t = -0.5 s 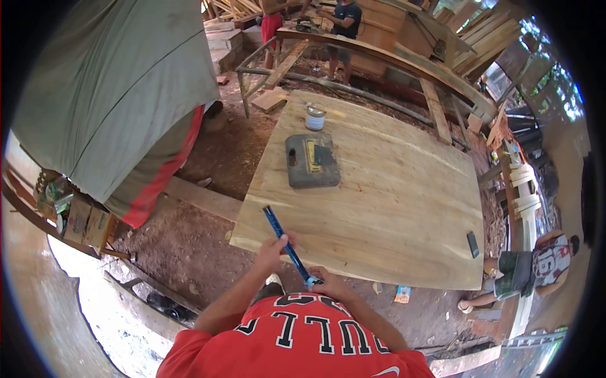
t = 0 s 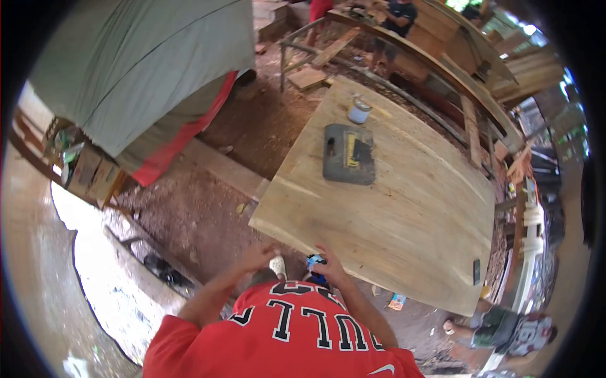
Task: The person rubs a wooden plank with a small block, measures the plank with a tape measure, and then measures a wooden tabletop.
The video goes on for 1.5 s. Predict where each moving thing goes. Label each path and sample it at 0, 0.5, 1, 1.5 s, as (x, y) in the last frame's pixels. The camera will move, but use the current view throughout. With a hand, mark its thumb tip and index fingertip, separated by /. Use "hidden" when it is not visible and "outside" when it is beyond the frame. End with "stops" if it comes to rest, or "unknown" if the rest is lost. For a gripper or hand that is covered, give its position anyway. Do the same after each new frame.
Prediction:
blue tape measure: (316, 266) (318, 268) (264, 239) (210, 206)
left hand: (277, 253)/(275, 245) (233, 314)/(236, 315) (199, 253)/(201, 253) (153, 248)/(154, 247)
right hand: (312, 267)/(317, 246) (316, 265)/(309, 257) (257, 233)/(255, 231) (199, 202)/(209, 198)

